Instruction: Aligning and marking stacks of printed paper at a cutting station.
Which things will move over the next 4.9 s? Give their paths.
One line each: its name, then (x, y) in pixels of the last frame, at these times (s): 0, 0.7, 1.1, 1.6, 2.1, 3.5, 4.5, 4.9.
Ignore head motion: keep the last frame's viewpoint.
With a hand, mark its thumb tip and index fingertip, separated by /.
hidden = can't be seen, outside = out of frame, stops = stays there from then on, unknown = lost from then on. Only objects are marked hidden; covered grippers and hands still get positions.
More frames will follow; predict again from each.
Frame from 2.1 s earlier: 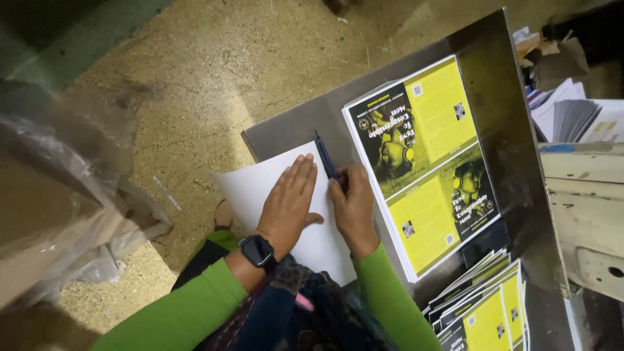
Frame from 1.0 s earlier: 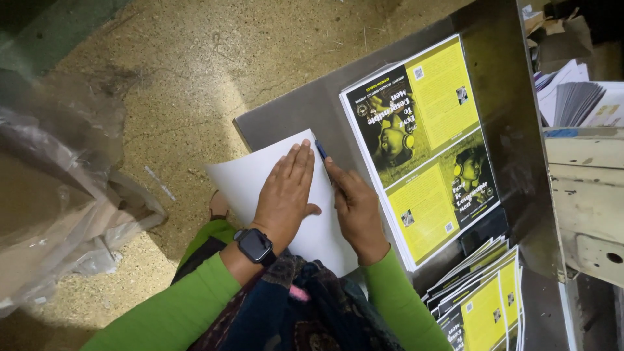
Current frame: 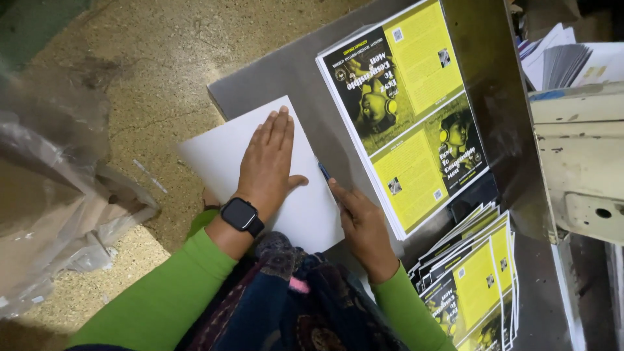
blue utility knife: (330, 181) (355, 237) (366, 263) (361, 171) stops
yellow-black printed sheet with white back: (269, 179) (271, 177) (269, 180) (279, 195) (275, 226) (91, 296) (138, 339) (189, 304)
left hand: (306, 183)/(290, 121) (313, 184)/(288, 118) (309, 182)/(285, 117) (260, 155)/(212, 102) (257, 180)/(249, 172) outside (42, 315)/(38, 313) (121, 274)/(122, 275)
right hand: (344, 205)/(332, 184) (372, 265)/(357, 239) (382, 290)/(372, 266) (354, 198)/(368, 178) (275, 153)/(281, 145) (281, 231)/(283, 226) (240, 244)/(238, 226) (199, 257)/(202, 245)

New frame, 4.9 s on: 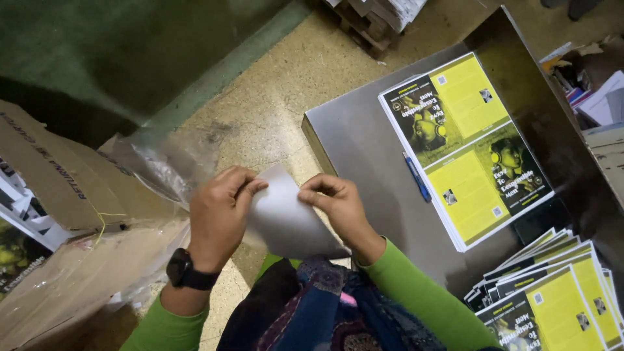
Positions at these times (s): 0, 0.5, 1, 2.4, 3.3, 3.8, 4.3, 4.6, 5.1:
blue utility knife: (417, 178) (417, 178) (417, 178) (405, 172) (368, 158) (387, 191) (365, 151) (361, 146) (367, 158)
yellow-black printed sheet with white back: (291, 219) (287, 210) (293, 214) (343, 192) stops
left hand: (263, 179)/(260, 186) (261, 171)/(256, 177) (279, 182)/(272, 185) (354, 194)/(356, 161) stops
right hand: (298, 192)/(301, 186) (307, 204)/(307, 198) (314, 210)/(319, 212) (403, 178)/(409, 171) (365, 162)/(364, 154) (385, 193)/(383, 189) (360, 155)/(360, 148) (357, 150)/(356, 143) (362, 163)/(364, 158)

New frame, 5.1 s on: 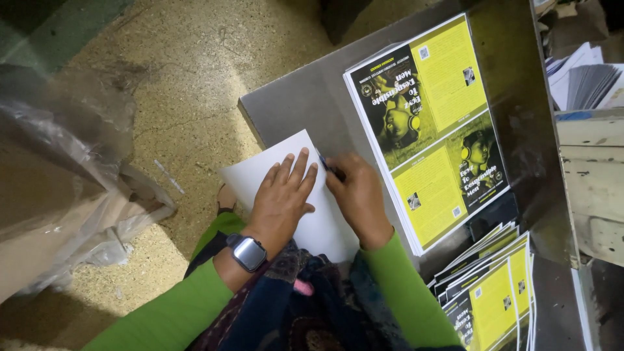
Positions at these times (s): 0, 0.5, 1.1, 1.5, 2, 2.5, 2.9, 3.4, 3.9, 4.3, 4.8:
blue utility knife: (331, 169) (363, 212) (383, 185) stops
yellow-black printed sheet with white back: (294, 200) (298, 203) (303, 223) (267, 200) (372, 254) (620, 250) (516, 290) (455, 324) (532, 305) (543, 349) (483, 340)
left hand: (311, 207)/(315, 166) (308, 202)/(313, 166) (272, 183)/(260, 178) (181, 162)/(168, 159) (277, 298)/(261, 303) unknown
right hand: (325, 175)/(326, 165) (359, 219)/(360, 211) (314, 193)/(313, 189) (374, 259)/(368, 254) (426, 314)/(422, 303) outside/(503, 321) outside/(471, 336) (477, 341)/(479, 325) outside outside outside

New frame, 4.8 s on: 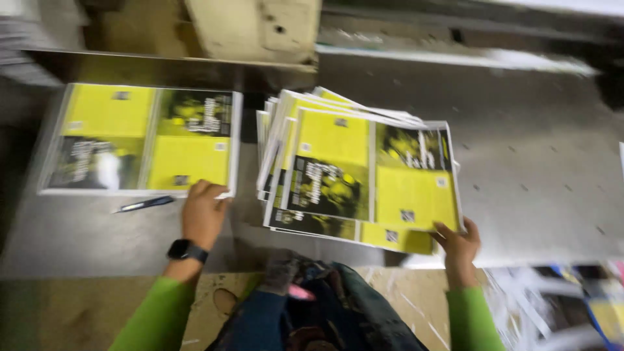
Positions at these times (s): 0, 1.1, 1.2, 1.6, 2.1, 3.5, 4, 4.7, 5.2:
blue utility knife: (145, 204) (145, 204) (145, 204) hidden hidden hidden (126, 211) (155, 246) (180, 220)
yellow-black printed sheet with white back: (373, 172) (370, 158) stops
yellow-black printed sheet with white back: (148, 138) (142, 142) (139, 141) (130, 168) (153, 197) (54, 250) outside outside (11, 301)
left hand: (228, 200)/(227, 190) (205, 189)/(217, 172) (199, 188)/(214, 170) (208, 211)/(211, 205) (133, 252)/(134, 262) (1, 345)/outside outside outside/(109, 343) (137, 257)/(109, 233)
right hand: (438, 222)/(460, 217) (370, 198)/(376, 180) (347, 195)/(352, 177) (220, 163)/(221, 167) (235, 202)/(237, 188) (206, 237)/(204, 225) (131, 215)/(125, 209) (152, 247)/(144, 246) (172, 227)/(168, 221)

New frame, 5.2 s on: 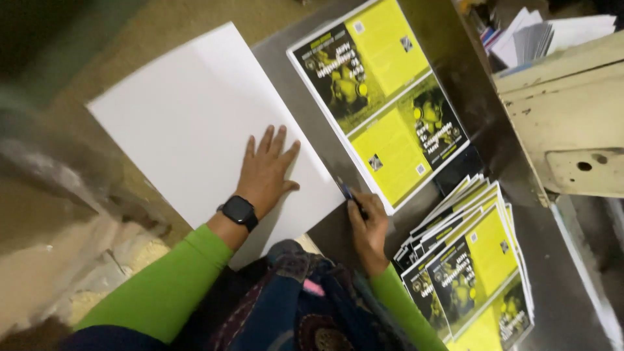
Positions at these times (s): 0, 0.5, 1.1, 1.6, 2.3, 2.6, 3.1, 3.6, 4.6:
blue utility knife: (351, 197) (344, 189) (352, 204) (369, 224) (352, 188) (351, 186) (341, 177) (359, 180) (293, 127)
yellow-black printed sheet with white back: (216, 141) (210, 125) (214, 122) (214, 122) (228, 133) (232, 132) (232, 131) (236, 133) (226, 169)
left hand: (296, 187)/(299, 146) (304, 197)/(320, 174) (316, 210)/(321, 174) (316, 211)/(320, 175) (321, 215)/(307, 164) (320, 217)/(307, 166) (321, 216)/(307, 165) (320, 216)/(307, 166) (307, 223)/(312, 194)
right hand: (350, 203)/(349, 192) (340, 190)/(339, 178) (353, 210)/(350, 200) (366, 226)/(365, 215) (330, 202)/(342, 192) (336, 195)/(340, 192) (326, 191)/(330, 186) (337, 198)/(343, 189) (278, 130)/(280, 116)

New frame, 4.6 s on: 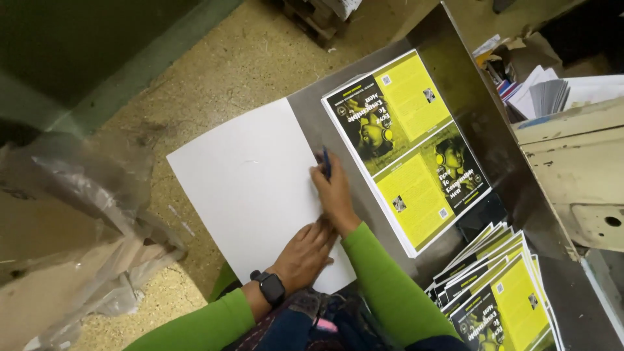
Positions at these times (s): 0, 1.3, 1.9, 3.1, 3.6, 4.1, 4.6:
blue utility knife: (327, 165) (315, 144) (336, 187) (337, 197) (339, 197) (364, 220) (435, 274)
yellow-black printed sheet with white back: (261, 200) (262, 194) (265, 191) (275, 185) (265, 203) (263, 207) (297, 95)
left hand: (332, 257)/(339, 229) (309, 201)/(301, 142) (308, 200)/(300, 142) (189, 122)/(179, 107) (206, 184)/(202, 182) (177, 192)/(178, 173) (195, 123)/(193, 99)
right hand: (313, 167)/(315, 155) (311, 150)/(309, 138) (335, 194)/(332, 182) (333, 203)/(333, 196) (337, 202)/(335, 198) (359, 223)/(359, 216) (427, 271)/(427, 261)

